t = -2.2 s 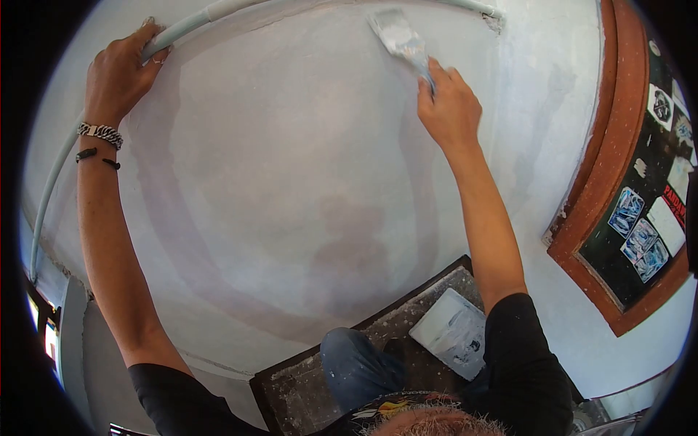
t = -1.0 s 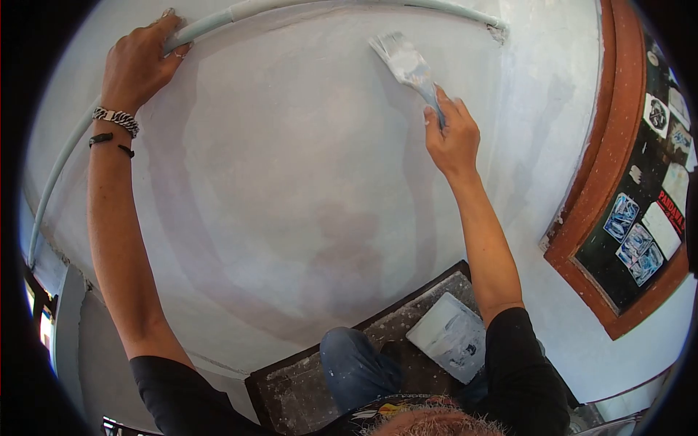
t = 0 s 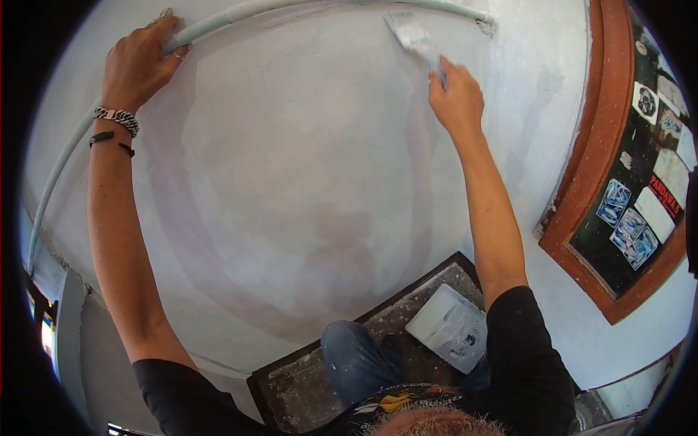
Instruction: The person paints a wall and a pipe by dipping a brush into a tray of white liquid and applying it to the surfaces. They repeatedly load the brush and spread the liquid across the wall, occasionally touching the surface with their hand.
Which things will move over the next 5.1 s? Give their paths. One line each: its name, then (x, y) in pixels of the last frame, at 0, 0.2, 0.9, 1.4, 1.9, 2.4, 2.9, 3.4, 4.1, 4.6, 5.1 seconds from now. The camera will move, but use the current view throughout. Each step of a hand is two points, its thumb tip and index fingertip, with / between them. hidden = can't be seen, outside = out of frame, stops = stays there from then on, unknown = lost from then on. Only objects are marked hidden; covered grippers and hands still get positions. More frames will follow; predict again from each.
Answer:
paintbrush with blue handle: (423, 48) (430, 84) (316, 59) (357, 41) (382, 36) (348, 36) (284, 63) (345, 42) (372, 40) (391, 59) (408, 67)
left hand: (174, 49)/(173, 23) (173, 48)/(173, 21) (173, 52)/(161, 44) (175, 49)/(163, 42) (176, 51)/(166, 39) (171, 53)/(160, 44) (171, 54)/(159, 44) (171, 52)/(158, 41) (178, 45)/(173, 27) stops
right hand: (436, 74)/(442, 62) (446, 118)/(448, 103) (338, 91)/(339, 65) (375, 71)/(382, 51) (393, 59)/(397, 62) (367, 61)/(378, 58) (324, 83)/(334, 71) (369, 74)/(377, 55) (387, 69)/(395, 49) (408, 89)/(414, 70) (423, 102)/(426, 84)

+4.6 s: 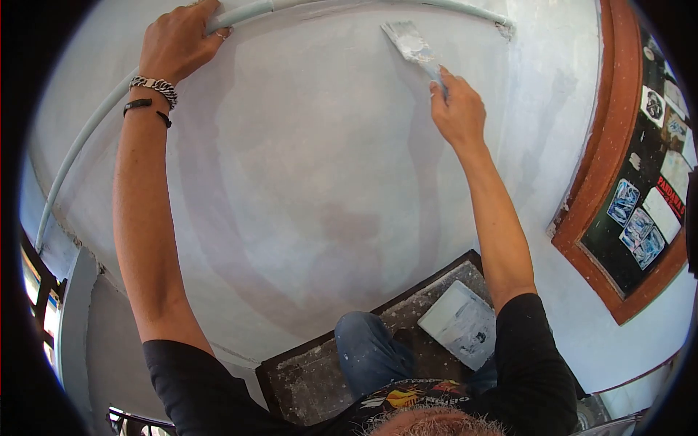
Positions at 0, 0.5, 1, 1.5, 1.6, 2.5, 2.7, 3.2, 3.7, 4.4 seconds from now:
paintbrush with blue handle: (421, 56) (437, 63) (378, 37) (338, 71) (341, 97) (458, 107) (459, 55) (395, 66) (305, 85) (262, 142)
left hand: (220, 29)/(215, 8) (220, 29)/(216, 5) (219, 32)/(206, 17) (214, 39)/(203, 18) (214, 42)/(204, 17) (175, 89)/(171, 33) (229, 248)/(181, 209) (330, 351)/(314, 331) (348, 367)/(333, 344) (354, 382)/(342, 364)
right hand: (436, 84)/(441, 67) (450, 97)/(453, 80) (396, 76)/(401, 54) (361, 107)/(364, 82) (363, 126)/(365, 99) (470, 136)/(472, 123) (471, 90)/(475, 73) (416, 105)/(419, 81) (337, 123)/(338, 95) (295, 167)/(301, 155)

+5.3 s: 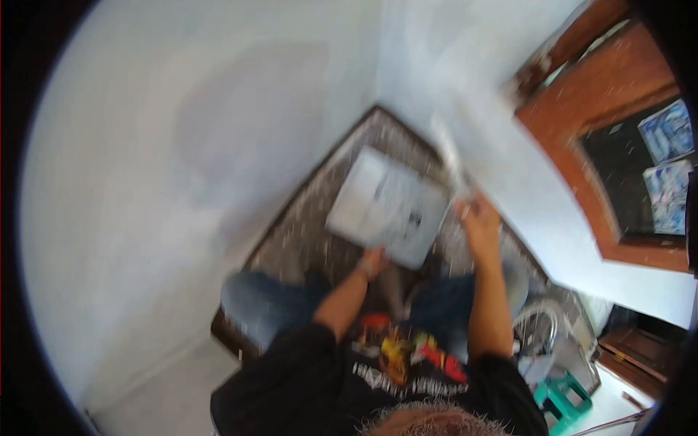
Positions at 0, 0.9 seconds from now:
paintbrush with blue handle: (453, 166) (410, 160)
rectangular paint tray: (388, 207) (374, 213)
left hand: (385, 260)/(386, 252) (358, 243)/(356, 237)
right hand: (456, 202)/(461, 191) (427, 194)/(420, 191)

